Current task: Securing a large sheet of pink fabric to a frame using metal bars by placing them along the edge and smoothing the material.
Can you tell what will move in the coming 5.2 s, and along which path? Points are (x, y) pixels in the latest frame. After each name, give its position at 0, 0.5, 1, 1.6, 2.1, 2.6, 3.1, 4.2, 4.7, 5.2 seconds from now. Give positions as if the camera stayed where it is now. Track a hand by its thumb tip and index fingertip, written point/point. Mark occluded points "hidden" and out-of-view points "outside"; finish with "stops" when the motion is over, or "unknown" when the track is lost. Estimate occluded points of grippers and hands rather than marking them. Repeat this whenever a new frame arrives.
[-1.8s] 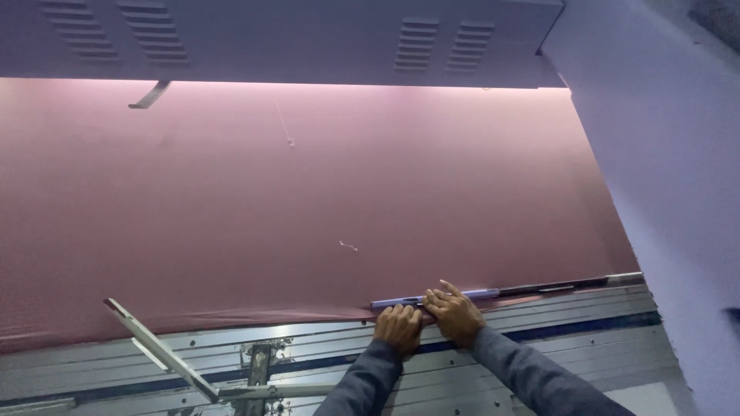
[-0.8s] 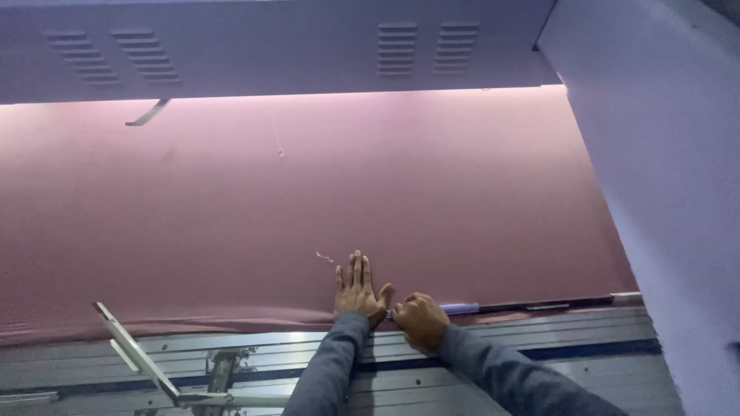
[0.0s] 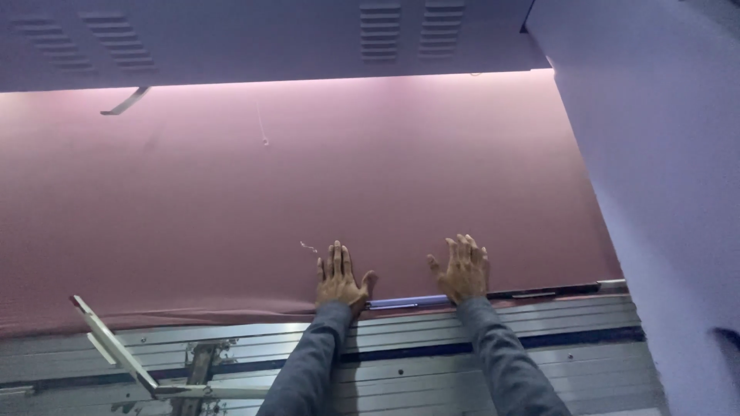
large pink fabric sheet: (312, 196) (312, 196) (312, 196) (236, 199) (210, 194) (200, 195) (168, 202) (269, 195) stops
blue metal clamp bar: (414, 303) (413, 305) (392, 303) stops
worn cream metal clamp bar: (231, 393) (231, 393) (228, 386) (313, 287) (278, 266) (278, 266) (278, 273) (290, 308) (288, 309) (282, 310)
left hand: (375, 274)/(346, 249) (375, 273)/(342, 253) (342, 298)/(348, 285) (228, 314)/(230, 310) (226, 298)/(220, 295) (222, 315)/(220, 322) (212, 326)/(214, 329) (223, 289)/(218, 272) (214, 285)/(198, 260) (216, 282)/(198, 259)
right hand: (428, 255)/(448, 240) (427, 263)/(450, 243) (275, 406)/(279, 379) (280, 294)/(273, 281) (205, 306)/(231, 301) (214, 310)/(238, 323) (222, 297)/(222, 288) (244, 322)/(232, 313) (148, 258)/(143, 260) (263, 259)/(267, 273)

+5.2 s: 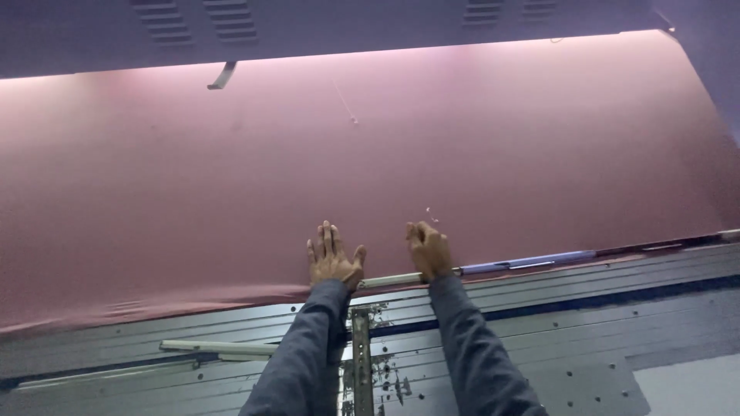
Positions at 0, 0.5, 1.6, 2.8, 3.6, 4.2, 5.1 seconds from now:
worn cream metal clamp bar: (395, 280) (419, 279) (404, 279) (398, 281) (396, 271) (398, 278) (393, 277)
left hand: (365, 248)/(334, 229) (364, 246)/(335, 229) (369, 251)/(340, 230) (365, 277)/(359, 259) (361, 289)/(354, 277) (364, 265)/(354, 235) (360, 252)/(347, 226)
right hand: (406, 224)/(407, 238) (440, 230)/(469, 213) (427, 232)/(457, 211) (371, 294)/(380, 274) (371, 271)/(368, 263) (364, 267)/(380, 232) (357, 252)/(382, 220)

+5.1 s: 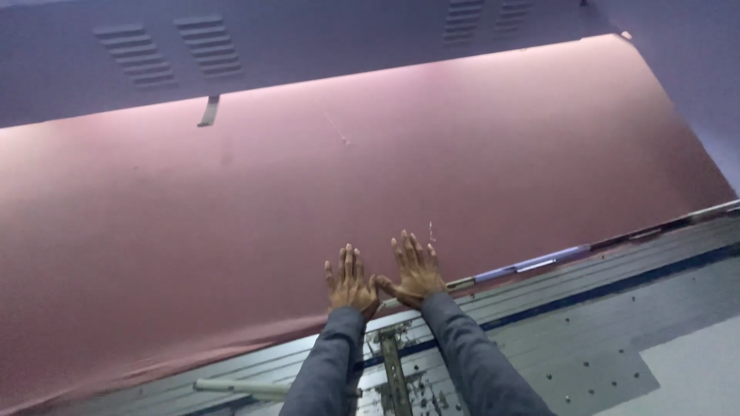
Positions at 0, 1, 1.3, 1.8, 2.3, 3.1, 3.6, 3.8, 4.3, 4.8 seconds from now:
large pink fabric sheet: (335, 191) (223, 236) (187, 242) (92, 258) (70, 294) (63, 304) (47, 322) (53, 308) outside outside
worn cream metal clamp bar: (410, 296) (421, 286) stops
cream metal clamp bar: (254, 388) (301, 381) (326, 338) (258, 289) (238, 311) (246, 321) (273, 325) (278, 326) (272, 332) (291, 330)
left hand: (376, 277)/(358, 252) (240, 349)/(240, 343) (238, 337)/(237, 334) (225, 335)/(220, 337) (226, 365)/(224, 365) (253, 357)/(248, 352) (230, 375)/(225, 376) (239, 365)/(231, 369) (243, 317)/(217, 293) (251, 305)/(224, 282)
right hand: (376, 279)/(393, 242) (260, 414)/(254, 396) (303, 359)/(292, 332) (234, 300)/(231, 292) (232, 340)/(258, 340) (231, 337)/(231, 330) (265, 345)/(254, 339) (266, 354)/(262, 344) (261, 361)/(251, 350) (266, 309)/(287, 268)

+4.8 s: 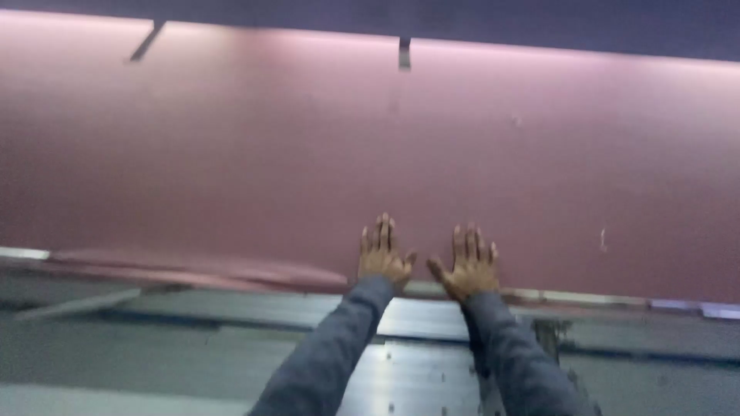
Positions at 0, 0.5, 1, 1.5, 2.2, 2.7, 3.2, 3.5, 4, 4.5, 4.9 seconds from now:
large pink fabric sheet: (370, 162) (370, 162) (370, 162) (115, 174) (166, 170) (15, 166) (46, 182) (117, 166) (62, 148) (168, 139) (168, 139)
cream metal clamp bar: (289, 330) (289, 330) (289, 330) (289, 330) (328, 293) (281, 229) (244, 264) (250, 267) (258, 269) (267, 270) (265, 272)
left hand: (415, 253)/(393, 222) (415, 247)/(391, 221) (403, 259)/(393, 239) (266, 292)/(271, 269) (243, 260)/(241, 262) (241, 281)/(237, 280) (234, 296)/(238, 288) (247, 292)/(241, 289) (228, 295)/(217, 300) (246, 237)/(246, 217) (251, 239)/(235, 207)
right hand: (430, 261)/(456, 228) (455, 254)/(479, 226) (463, 246)/(476, 223) (329, 304)/(322, 283) (311, 290)/(309, 274) (255, 231)/(255, 219) (218, 286)/(221, 263) (240, 292)/(226, 265) (254, 288)/(244, 275) (263, 287)/(257, 275) (254, 293)/(255, 280)

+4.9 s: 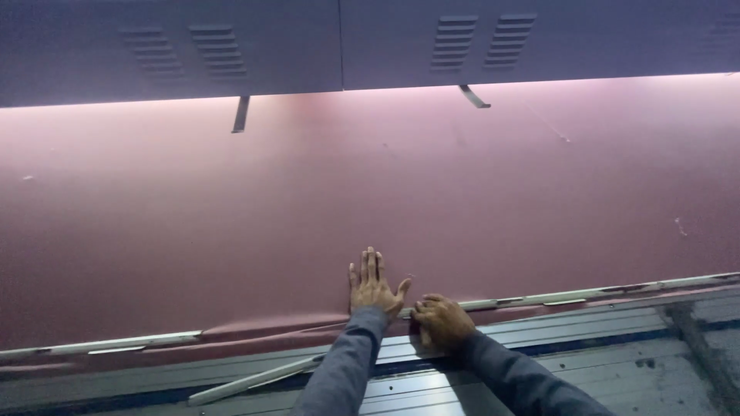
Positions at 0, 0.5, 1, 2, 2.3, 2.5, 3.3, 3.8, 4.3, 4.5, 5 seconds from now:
large pink fabric sheet: (370, 202) (370, 202) (370, 202) (155, 233) (149, 241) (91, 256) (86, 239) (138, 213) stops
cream metal clamp bar: (434, 309) (427, 303) (438, 300) (257, 336) (257, 336) hidden hidden hidden hidden hidden hidden
cream metal clamp bar: (260, 379) (260, 379) (260, 379) (295, 373) (355, 274) (296, 285) (278, 322) (269, 328) (262, 321) (268, 322) (260, 320)
left hand: (409, 280)/(377, 253) (406, 274)/(376, 245) (409, 271)/(379, 246) (270, 337)/(269, 332) (264, 323)/(264, 321) (266, 331)/(258, 340) (263, 328)/(257, 336) (259, 297)/(229, 266) (251, 288)/(226, 263) (249, 288)/(226, 264) (201, 288)/(185, 270)
right hand: (419, 331)/(413, 319) (420, 266)/(445, 236) (460, 258)/(481, 234) (283, 396)/(274, 380) (350, 307)/(337, 271) (282, 296)/(276, 285) (266, 338)/(272, 335) (267, 342)/(259, 333) (257, 276)/(292, 248) (274, 281)/(300, 251) (302, 275)/(328, 250)

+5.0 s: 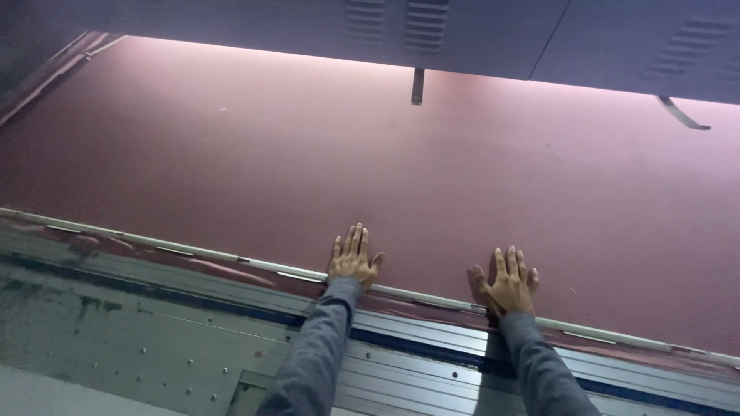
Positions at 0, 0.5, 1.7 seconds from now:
left hand: (384, 254)/(366, 233) (376, 251)/(357, 230) (326, 248)/(318, 223)
right hand: (472, 269)/(496, 250) (382, 263)/(401, 245) (344, 253)/(362, 228)

